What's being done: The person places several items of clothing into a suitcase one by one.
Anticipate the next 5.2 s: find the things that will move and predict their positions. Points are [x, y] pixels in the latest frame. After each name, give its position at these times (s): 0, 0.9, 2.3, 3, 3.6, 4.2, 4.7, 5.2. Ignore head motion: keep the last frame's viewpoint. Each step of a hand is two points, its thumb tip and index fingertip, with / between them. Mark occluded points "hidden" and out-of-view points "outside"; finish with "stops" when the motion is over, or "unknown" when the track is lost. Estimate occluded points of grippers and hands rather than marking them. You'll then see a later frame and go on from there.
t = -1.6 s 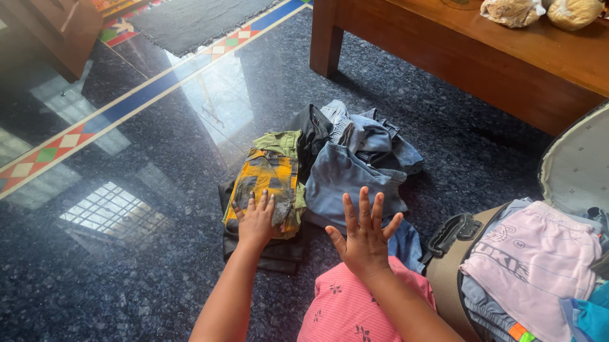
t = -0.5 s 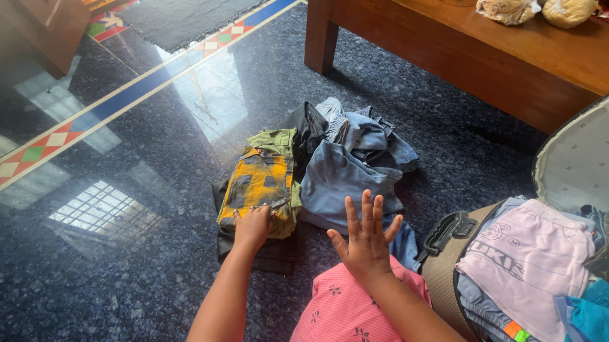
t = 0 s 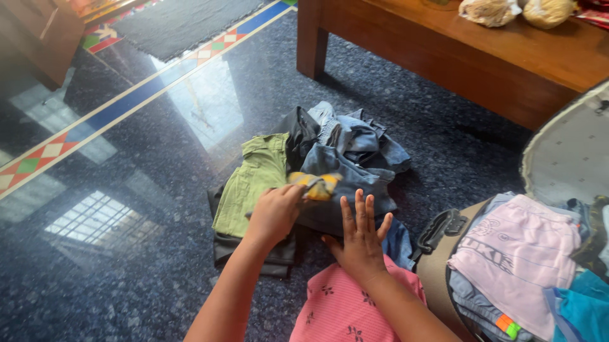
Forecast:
yellow and grey plaid garment: [314, 185] [532, 213] outside outside outside outside stops
left hand: [299, 205]/[303, 191] [500, 211]/[481, 151] [569, 318]/[560, 314] [567, 312]/[569, 290] outside outside outside outside
right hand: [324, 239]/[345, 199] [541, 219]/[570, 204] outside outside outside outside outside outside

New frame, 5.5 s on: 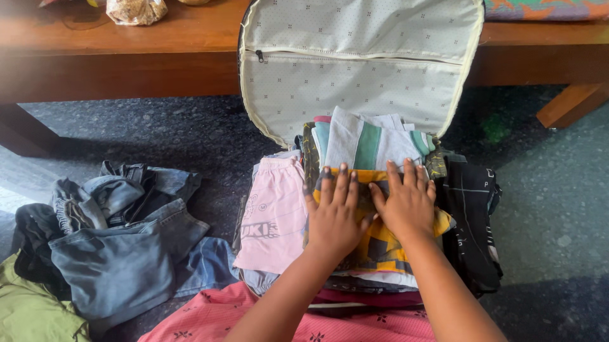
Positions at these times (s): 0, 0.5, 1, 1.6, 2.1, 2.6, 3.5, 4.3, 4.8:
left hand: [372, 217]/[350, 175] [370, 204]/[351, 166] [370, 202]/[350, 165] [368, 205]/[349, 165] [368, 204]/[349, 165] [359, 232]/[359, 200] [164, 236]/[129, 212] outside outside
right hand: [372, 187]/[391, 162] [377, 183]/[399, 159] [372, 181]/[400, 153] [370, 210]/[390, 179] [367, 211]/[391, 180] [371, 210]/[390, 181] [372, 211]/[392, 186] [235, 273]/[246, 230] [232, 273]/[246, 231]

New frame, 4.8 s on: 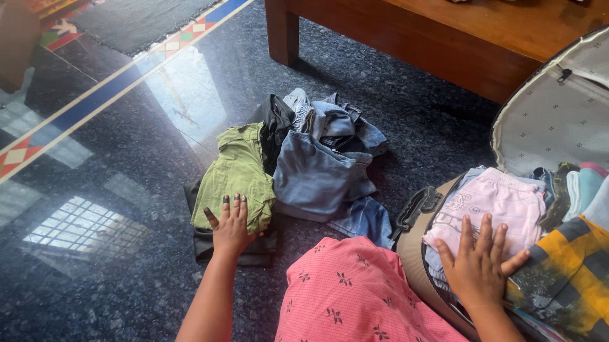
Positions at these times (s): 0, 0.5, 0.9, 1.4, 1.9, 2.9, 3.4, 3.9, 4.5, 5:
light green shorts: [235, 179] [235, 179] [233, 177] [220, 163] [281, 155] [565, 236] [602, 245] [583, 248] [584, 251] [580, 254]
left hand: [261, 237]/[242, 198] [256, 229]/[248, 202] [236, 208]/[233, 201] [208, 161]/[215, 155] [270, 144]/[278, 135] [591, 243]/[592, 211] [530, 274]/[561, 237] [513, 250]/[547, 228] [508, 252]/[545, 229] [507, 256]/[546, 229]
right hand: [439, 244]/[468, 218] [437, 244]/[466, 218] [437, 244]/[466, 219] [436, 247]/[464, 221] [436, 251]/[467, 221] outside outside outside outside outside/[591, 278]

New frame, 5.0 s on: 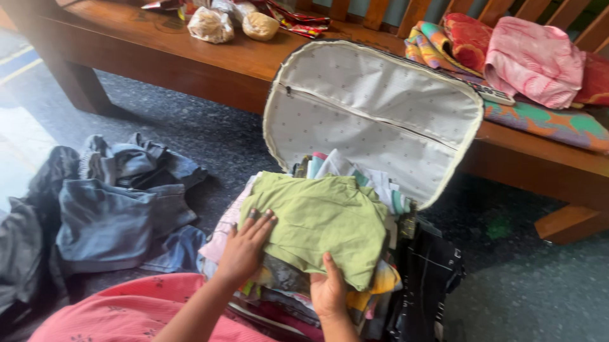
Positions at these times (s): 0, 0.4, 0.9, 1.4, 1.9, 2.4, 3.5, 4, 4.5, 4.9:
light green shorts: [319, 226] [317, 224] [314, 218] [353, 173] [334, 195] [330, 186] stops
left hand: [256, 248]/[273, 216] [261, 249]/[273, 218] [261, 245]/[270, 218] [286, 183]/[292, 167] [278, 208]/[298, 180] [333, 186]/[331, 159] [327, 193]/[324, 165] [326, 193]/[324, 164] [325, 192]/[322, 166] [332, 189]/[328, 162]
right hand: [329, 256]/[325, 243] [331, 257]/[334, 243] [333, 245]/[335, 233] [370, 195]/[374, 183] [388, 224]/[429, 227] [346, 187]/[370, 172] [343, 193]/[368, 177] [343, 192]/[368, 177] [342, 188]/[366, 167] [342, 192]/[357, 177]

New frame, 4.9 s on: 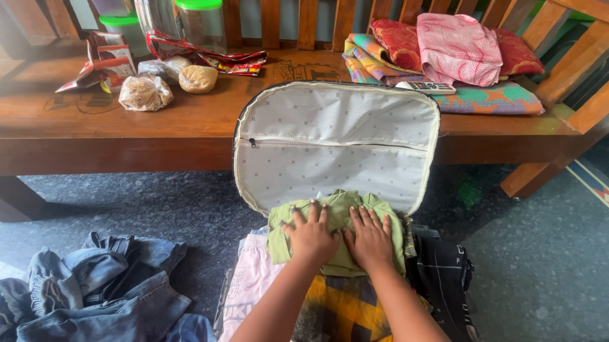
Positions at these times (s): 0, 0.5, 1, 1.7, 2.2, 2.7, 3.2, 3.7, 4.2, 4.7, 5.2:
left hand: [337, 232]/[323, 203] [337, 222]/[326, 200] [334, 224]/[325, 200] [336, 227]/[325, 200] [332, 242]/[308, 211] [331, 241]/[308, 212] [345, 272]/[327, 239] [347, 273]/[329, 238] [345, 301]/[333, 263] [336, 340]/[328, 302] outside/[316, 316]
right hand: [344, 228]/[354, 207] [346, 228]/[352, 206] [340, 211]/[351, 204] [346, 238]/[367, 214] [343, 237]/[364, 212] [340, 265]/[360, 233] [348, 271]/[361, 242] [351, 285]/[360, 255] [352, 302]/[358, 266] [352, 309]/[362, 276] [351, 318]/[362, 285]

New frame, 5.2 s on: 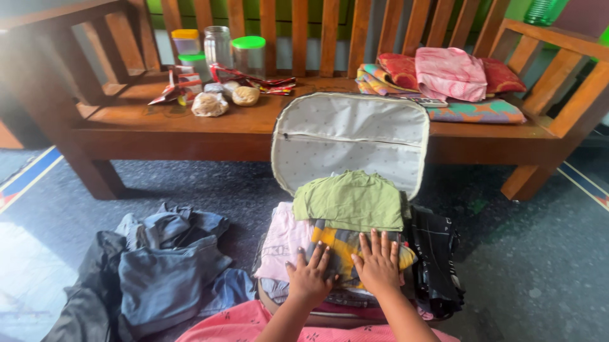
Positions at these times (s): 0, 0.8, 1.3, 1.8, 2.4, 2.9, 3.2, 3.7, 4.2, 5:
black trousers: [90, 294] [90, 294] [90, 294] [90, 294] [90, 294] [90, 294] [90, 294] outside outside outside
left hand: [336, 277]/[327, 247] [247, 278]/[221, 257] [223, 287]/[197, 269] [207, 282]/[183, 270] [147, 293]/[119, 287] outside outside outside outside outside
right hand: [353, 255]/[363, 233] [352, 257]/[361, 234] [344, 251]/[352, 230] [236, 262]/[239, 239] [228, 274]/[233, 246] [230, 276]/[234, 251] stops

